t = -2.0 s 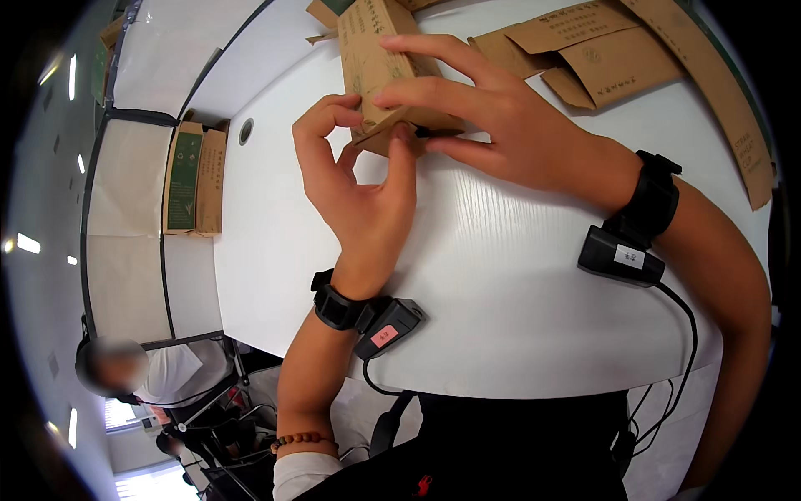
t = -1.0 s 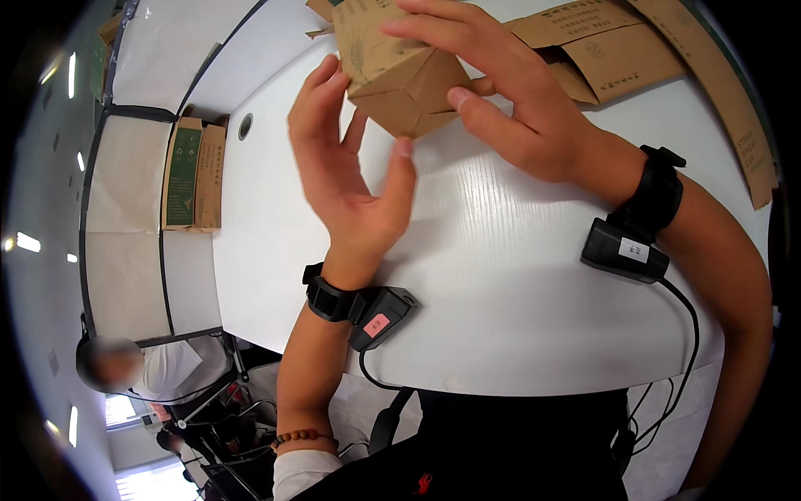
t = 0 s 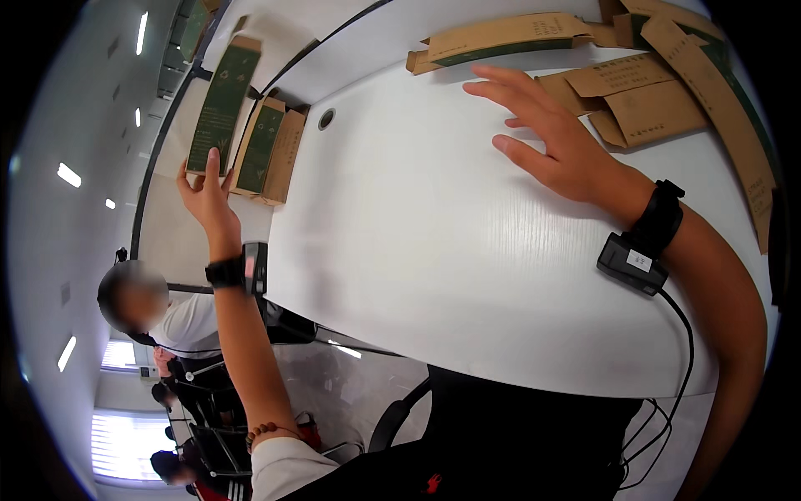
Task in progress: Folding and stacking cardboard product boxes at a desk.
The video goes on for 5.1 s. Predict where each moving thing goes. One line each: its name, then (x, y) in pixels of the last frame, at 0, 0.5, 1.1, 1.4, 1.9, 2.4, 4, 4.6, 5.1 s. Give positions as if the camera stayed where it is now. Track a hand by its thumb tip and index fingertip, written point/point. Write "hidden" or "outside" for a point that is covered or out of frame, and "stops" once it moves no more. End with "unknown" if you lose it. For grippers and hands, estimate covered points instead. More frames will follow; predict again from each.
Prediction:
brown and green cardboard box: (223, 105) (233, 132) (230, 141) stops
brown and green cardboard box: (503, 36) (503, 36) (503, 36) (545, 32) (489, 58) (486, 106) (492, 150) (493, 173) (499, 177)
left hand: (211, 149)/(196, 150) (226, 165)/(199, 155) (364, 105)/(356, 64) (498, 52)/(497, 2) (485, 50)/(445, 34) (438, 90)/(461, 108) (454, 86)/(464, 58) (445, 83)/(471, 55) (454, 79)/(471, 60)
right hand: (504, 139)/(471, 88) (502, 138)/(467, 106) (505, 147)/(483, 140) (502, 153)/(488, 148) (489, 145)/(474, 135) (504, 101)/(488, 76) (511, 109)/(490, 79) (499, 116)/(506, 67) (500, 109)/(507, 82)

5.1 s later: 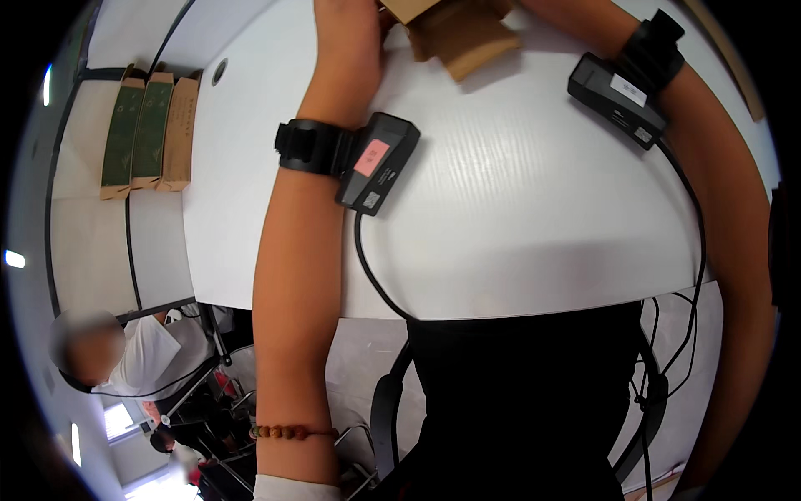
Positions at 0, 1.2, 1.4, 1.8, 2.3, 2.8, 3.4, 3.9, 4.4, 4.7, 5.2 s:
brown and green cardboard box: (441, 15) outside outside outside outside outside outside outside outside outside outside
left hand: outside outside outside (340, 3)/outside outside outside (403, 6)/outside outside outside outside (387, 6)/outside
right hand: outside (401, 9)/outside (403, 13)/outside outside (420, 3)/outside outside outside outside outside outside outside

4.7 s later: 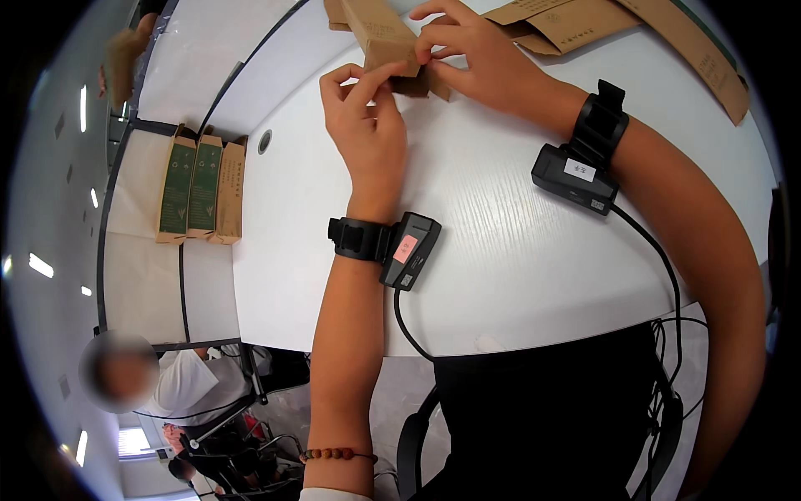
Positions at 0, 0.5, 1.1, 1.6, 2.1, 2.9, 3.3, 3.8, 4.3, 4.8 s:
brown and green cardboard box: (388, 41) (377, 45) (377, 47) (368, 58) (375, 54) (385, 49) (367, 63) (379, 57) stops
left hand: (386, 82)/(402, 71) (405, 96)/(382, 59) (383, 86)/(361, 78) (383, 85)/(378, 65) (390, 79)/(376, 54) (410, 72)/(396, 58) (389, 73)/(341, 55) (390, 92)/(359, 57) (412, 90)/(379, 50) (404, 87)/(385, 58)
right hand: (431, 66)/(426, 57) (440, 73)/(415, 69) (426, 68)/(419, 63) (428, 82)/(405, 64) (424, 76)/(420, 63) (423, 65)/(409, 24) (433, 63)/(401, 27) (427, 68)/(410, 48) (438, 68)/(410, 38) (433, 67)/(400, 34)

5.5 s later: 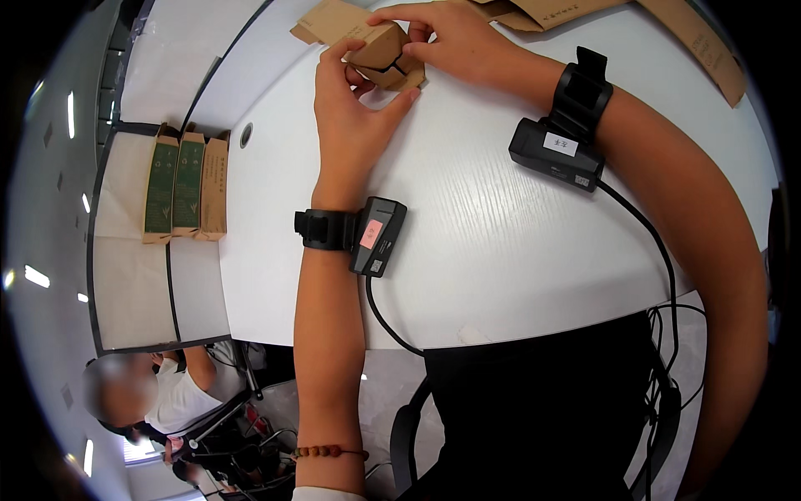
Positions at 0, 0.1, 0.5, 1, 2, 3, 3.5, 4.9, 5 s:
brown and green cardboard box: (363, 38) (361, 36) (350, 35) (344, 37) (351, 34) (324, 60) (119, 160) (134, 171) (134, 171)
left hand: (413, 87)/(363, 42) (404, 79)/(360, 40) (385, 62)/(349, 46) (374, 59)/(337, 47) (388, 67)/(342, 42) (325, 97)/(272, 87) (126, 183)/(104, 199) (233, 305)/(215, 288) (241, 293)/(224, 278)
right hand: (409, 47)/(376, 17) (407, 48)/(376, 18) (396, 59)/(369, 26) (393, 57)/(368, 27) (404, 51)/(372, 15) (417, 50)/outside (414, 50)/outside (417, 56)/(385, 30) (416, 58)/(385, 33)

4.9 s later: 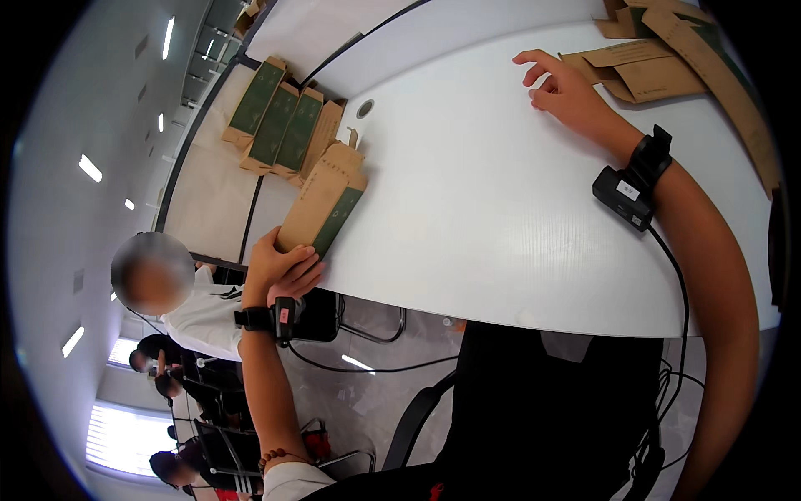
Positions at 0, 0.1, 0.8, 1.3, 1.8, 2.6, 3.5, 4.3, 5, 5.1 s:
brown and green cardboard box: (323, 204) (339, 200) (484, 73) (416, 86) (468, 116) (462, 123) (454, 83) (466, 95) (471, 77) (471, 78)
brown cardboard box: hidden hidden hidden (503, 84) (561, 83) stops
left hand: (311, 245)/(297, 227) (326, 237)/(311, 221) (464, 89)/(472, 97) (380, 98)/(396, 91) (467, 98)/(426, 63) (440, 106)/(416, 69) (456, 104)/(428, 74) (457, 124)/(429, 67) (453, 111)/(436, 88) (447, 108)/(431, 89)
right hand: (539, 93)/(518, 63) (538, 94)/(517, 65) (518, 121)/(502, 73) (531, 118)/(529, 102) (451, 119)/(465, 105) (469, 105)/(442, 41) (484, 122)/(487, 69) (495, 132)/(472, 64) (522, 103)/(503, 67) (527, 99)/(515, 85)

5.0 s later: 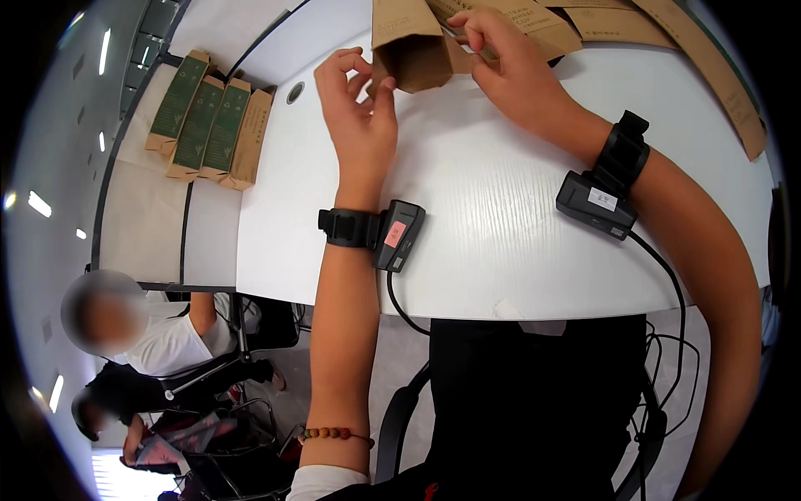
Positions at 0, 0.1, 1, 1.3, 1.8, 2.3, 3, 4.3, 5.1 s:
brown and green cardboard box: (411, 40) (411, 40) (419, 43) (420, 42) (422, 49) (425, 58) (428, 51) (424, 61) (138, 95)
left hand: (391, 81)/(369, 56) (383, 77)/(363, 57) (388, 79)/(399, 46) (401, 75)/(396, 47) (412, 70)/(386, 44) (429, 82)/(395, 46) (434, 69)/(418, 65) (427, 62)/(381, 47) (135, 114)/(118, 126)
right hand: (472, 65)/(448, 27) (478, 59)/(464, 44) (470, 63)/(447, 45) (466, 72)/(434, 45) (466, 62)/(435, 15) (460, 59)/(430, 15) (459, 57)/(436, 15) (453, 59)/(434, 20) (470, 76)/(443, 55)

